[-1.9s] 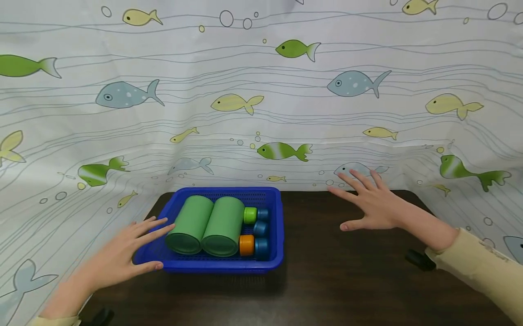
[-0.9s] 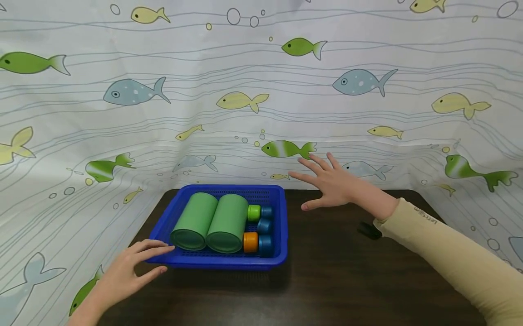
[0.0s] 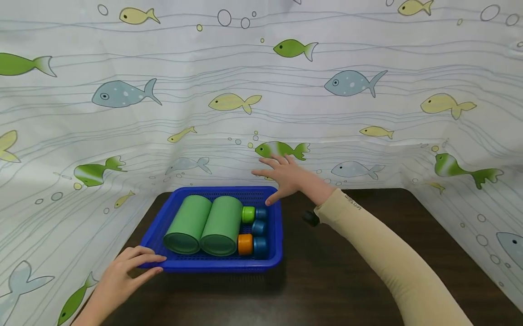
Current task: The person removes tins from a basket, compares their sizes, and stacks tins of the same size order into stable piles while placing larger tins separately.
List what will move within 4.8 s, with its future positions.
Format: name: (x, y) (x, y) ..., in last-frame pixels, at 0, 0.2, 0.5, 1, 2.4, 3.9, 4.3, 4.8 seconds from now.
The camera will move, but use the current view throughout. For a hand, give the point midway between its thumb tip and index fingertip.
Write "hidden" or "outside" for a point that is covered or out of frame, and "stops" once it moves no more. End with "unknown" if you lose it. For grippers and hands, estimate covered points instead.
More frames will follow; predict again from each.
small lime green tin: (248, 215) (248, 215) (248, 215) (248, 215) (247, 214) (247, 211) (249, 204) (251, 195)
right hand: (254, 188) (249, 188) (243, 187) (237, 195) (240, 214) (240, 211) (240, 204) (244, 195)

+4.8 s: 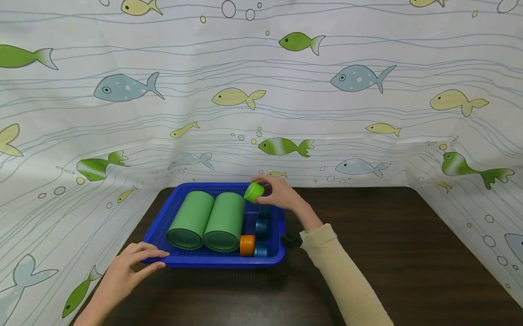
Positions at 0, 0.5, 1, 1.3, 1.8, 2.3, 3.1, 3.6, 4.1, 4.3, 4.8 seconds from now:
small lime green tin: (254, 192) (267, 183) (290, 188) (299, 199) (309, 218) (308, 230) (309, 239) stops
right hand: (247, 192) (263, 182) (286, 187) (296, 199) (304, 221) (303, 232) (305, 240) stops

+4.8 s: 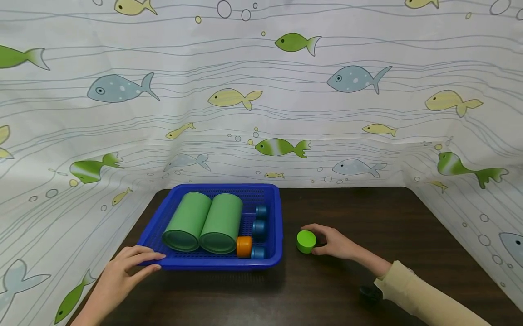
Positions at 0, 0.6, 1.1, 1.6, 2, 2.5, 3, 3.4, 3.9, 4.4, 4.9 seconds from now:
right hand: (302, 242) (303, 243) (296, 221) (276, 197) (259, 194) (244, 201) (245, 207) (250, 212) (250, 217) (247, 216) (242, 212)

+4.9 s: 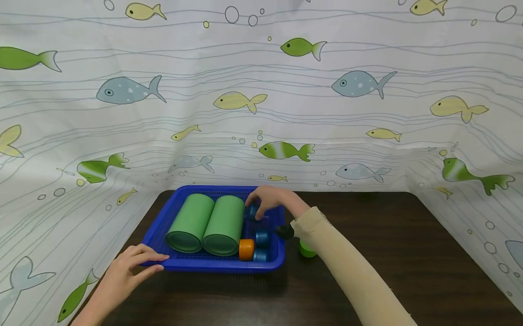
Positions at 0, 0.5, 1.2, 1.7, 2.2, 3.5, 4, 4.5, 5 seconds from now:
small blue tin: (256, 212) (260, 205) (291, 206) (306, 217) (309, 230) (311, 237) stops
right hand: (246, 214) (255, 206) (286, 206) (299, 219) (302, 231) (305, 239) stops

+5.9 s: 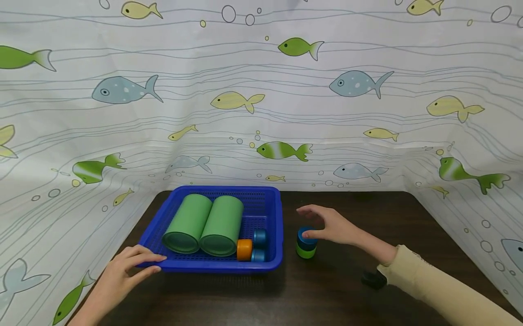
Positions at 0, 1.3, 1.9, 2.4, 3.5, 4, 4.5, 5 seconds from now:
small blue tin: (260, 238) (260, 238) (260, 238) (260, 240) (254, 231) (253, 216) (264, 207) (283, 203)
right hand: (296, 225) (245, 227) (248, 238) (248, 241) (248, 234) (247, 219) (258, 209) (276, 203)

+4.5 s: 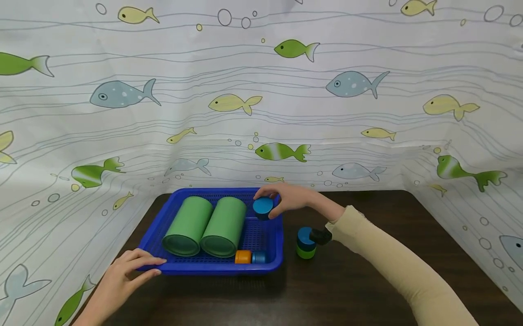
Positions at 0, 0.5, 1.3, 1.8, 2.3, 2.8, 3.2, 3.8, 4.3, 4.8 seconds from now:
small blue tin: (262, 208) (281, 204) (305, 212) (307, 220) (309, 227) stops
right hand: (257, 210) (274, 204) (299, 212) (302, 221) (303, 227) (303, 229) (303, 229) (302, 226) (287, 216) (262, 224)

